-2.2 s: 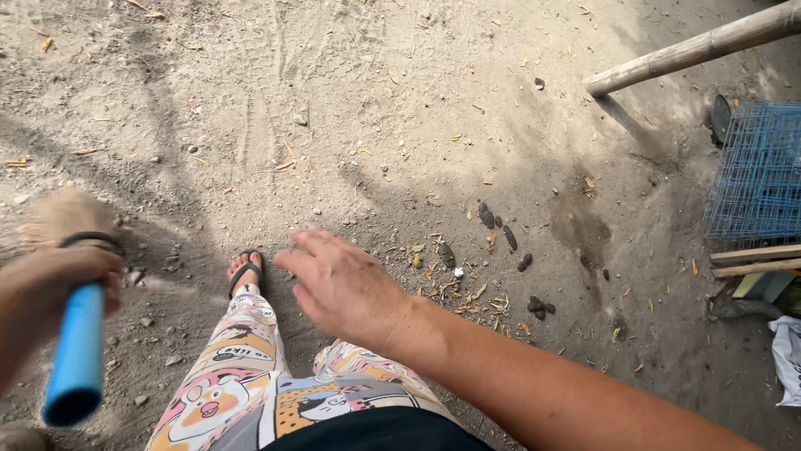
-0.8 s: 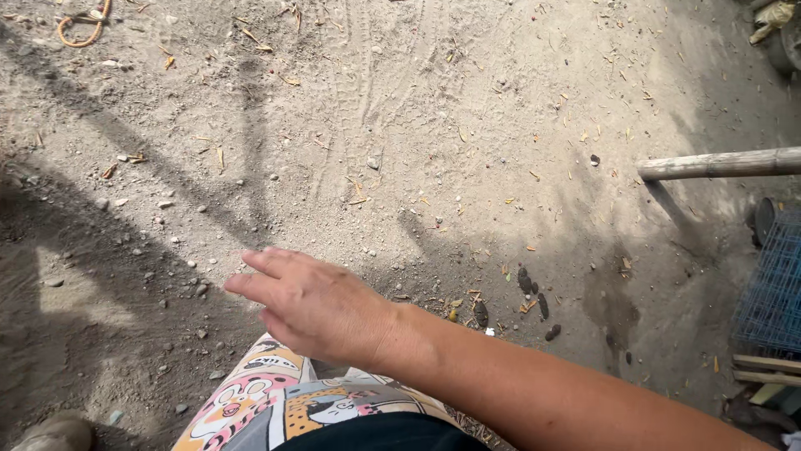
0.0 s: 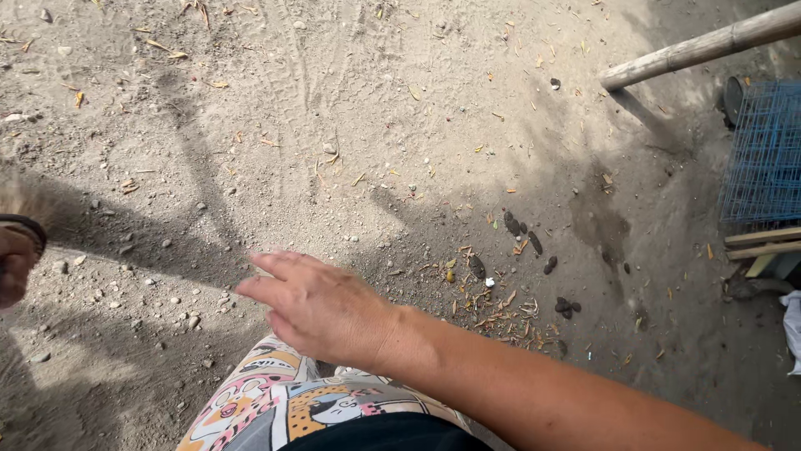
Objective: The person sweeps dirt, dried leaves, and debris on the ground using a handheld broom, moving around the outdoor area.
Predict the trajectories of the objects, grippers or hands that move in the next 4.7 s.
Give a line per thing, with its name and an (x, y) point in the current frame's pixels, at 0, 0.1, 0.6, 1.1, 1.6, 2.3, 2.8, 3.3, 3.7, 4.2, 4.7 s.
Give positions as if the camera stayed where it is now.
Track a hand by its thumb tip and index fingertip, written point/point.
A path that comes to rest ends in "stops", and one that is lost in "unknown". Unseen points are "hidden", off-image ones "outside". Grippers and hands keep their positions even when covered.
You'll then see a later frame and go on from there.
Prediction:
stick broom with blue handle: (15, 231) (127, 230) (159, 198) (384, 235) (20, 120) (40, 98) (10, 17) outside (139, 22) outside outside
left hand: (107, 268)/(100, 274) (175, 258)/(168, 262) (158, 245)/(148, 239) (383, 253)/(371, 254) (88, 234)/(74, 228) outside (28, 49)/(13, 46) outside (87, 27)/(89, 24) outside outside
right hand: (270, 313)/(244, 283) (282, 312)/(254, 282) (365, 275)/(343, 244) (432, 229)/(418, 201) (317, 175)/(296, 148) (124, 42)/(100, 11) (121, 18)/outside outside outside outside outside

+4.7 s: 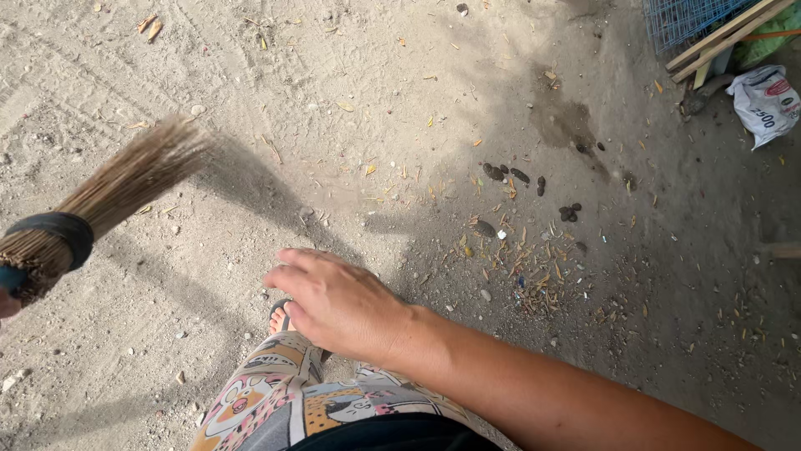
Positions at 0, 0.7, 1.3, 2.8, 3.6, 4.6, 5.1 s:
stick broom with blue handle: (48, 246) (214, 261) (332, 271) (536, 222) (528, 151) (475, 16) (558, 33)
left hand: (64, 311)/(56, 314) (195, 304)/(187, 302) (316, 305)/(306, 298) (530, 233)/(526, 235) (518, 156)/(517, 155) (465, 19)/(460, 17) (567, 50)/(566, 52)
right hand: (289, 305)/(271, 281) (370, 298)/(353, 272) (422, 298)/(405, 270) (599, 257)/(594, 238) (570, 178)/(569, 161) (537, 56)/(534, 48) (595, 41)/(597, 29)

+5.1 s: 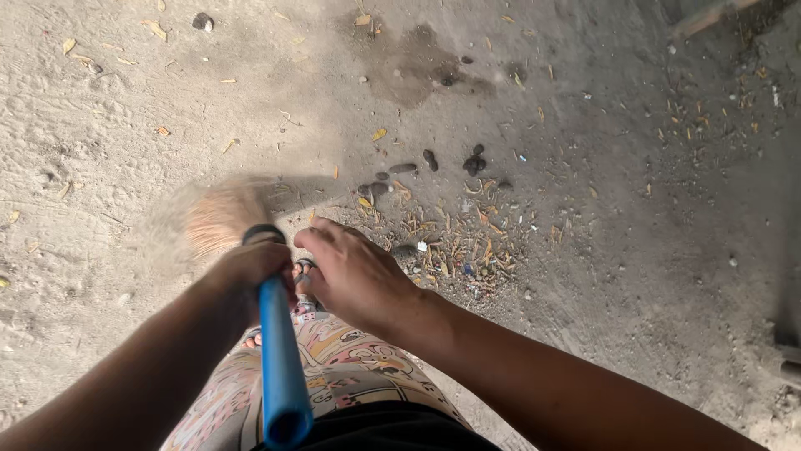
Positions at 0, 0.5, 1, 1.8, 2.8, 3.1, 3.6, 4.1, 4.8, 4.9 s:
stick broom with blue handle: (263, 244) (18, 310) outside outside outside outside outside outside outside outside
left hand: (293, 250)/(292, 260) (48, 337)/(43, 339) outside outside outside outside outside outside outside outside
right hand: (304, 281)/(299, 243) (232, 231)/(208, 203) (45, 140)/(16, 108) outside outside outside outside outside outside outside

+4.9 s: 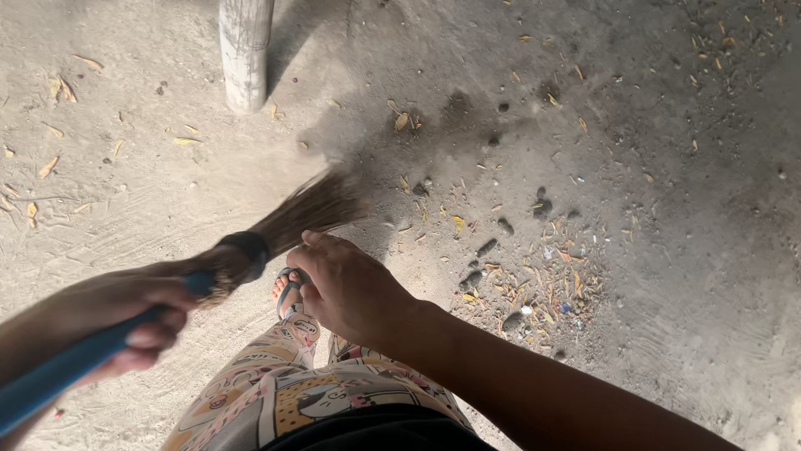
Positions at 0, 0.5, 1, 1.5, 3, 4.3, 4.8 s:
stick broom with blue handle: (228, 266) (238, 160) (329, 113) (447, 66) (448, 33) (468, 81) (559, 34)
left hand: (187, 301)/(190, 298) (259, 179)/(252, 183) (323, 141)/(313, 142) (421, 60)/(409, 54) (431, 3)/(438, 24) (459, 42)/(458, 66) (534, 34)/(537, 28)
right hand: (306, 291)/(298, 262) (377, 232)/(374, 205) (471, 168)/(470, 144) (484, 150)/(489, 128) (433, 96)/(448, 101) (457, 59)/(468, 75) (499, 57)/(504, 75)

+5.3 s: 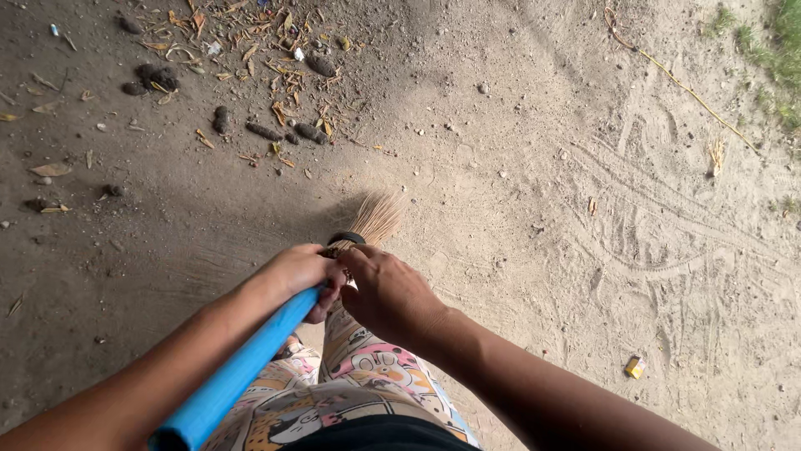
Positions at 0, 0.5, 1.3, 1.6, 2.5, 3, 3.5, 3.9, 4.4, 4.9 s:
stick broom with blue handle: (335, 253) (234, 158) (179, 157) (256, 161) (291, 102) (105, 71) (226, 20) (300, 16) outside outside
pile of dried leaves and debris: (250, 53) (250, 53) (262, 24) (259, 22) (242, 7) (240, 7) outside outside outside outside
left hand: (329, 273)/(331, 264) (253, 191)/(235, 186) (197, 193)/(183, 190) (267, 203)/(234, 174) (289, 134)/(267, 103) (129, 108)/(119, 97) (223, 42)/(206, 30) (296, 33)/(294, 33) (229, 7)/outside outside
right hand: (347, 290)/(340, 274) (396, 191)/(386, 175) (450, 126)/(441, 116) (428, 126)/(417, 113) (377, 65)/(365, 54) (340, 14)/(331, 6) outside outside outside outside

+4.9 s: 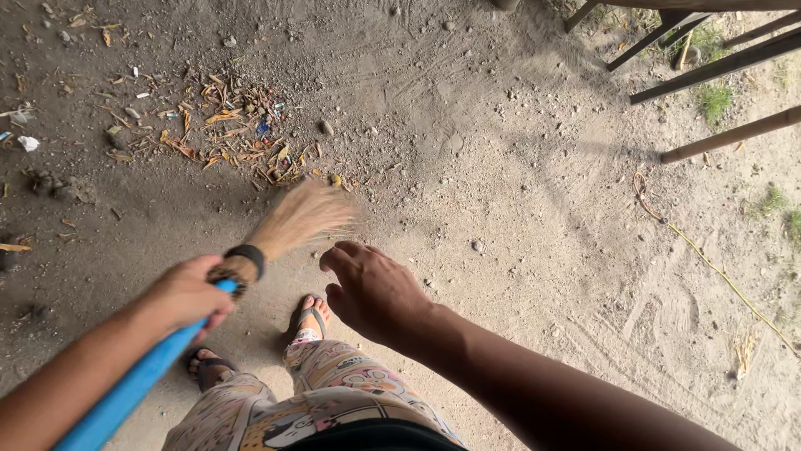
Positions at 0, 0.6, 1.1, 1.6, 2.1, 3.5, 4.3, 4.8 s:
stick broom with blue handle: (235, 271) (221, 245) (252, 209) (86, 246) (90, 301) outside (180, 57) outside
pile of dried leaves and debris: (230, 130) (226, 107) (233, 108) (175, 80) (146, 99) (85, 63) outside outside
left hand: (225, 307)/(226, 263) (207, 292)/(190, 240) (247, 230)/(246, 226) (92, 303)/(62, 247) (69, 347)/(58, 295) outside (161, 57)/(163, 70) (379, 10)/(383, 31)
right hand: (334, 287)/(326, 265) (337, 270)/(331, 249) (373, 244)/(369, 227) (302, 237)/(298, 222) (249, 235)/(244, 217) (144, 188)/(138, 169) (314, 69)/(314, 58) (374, 22)/(360, 43)

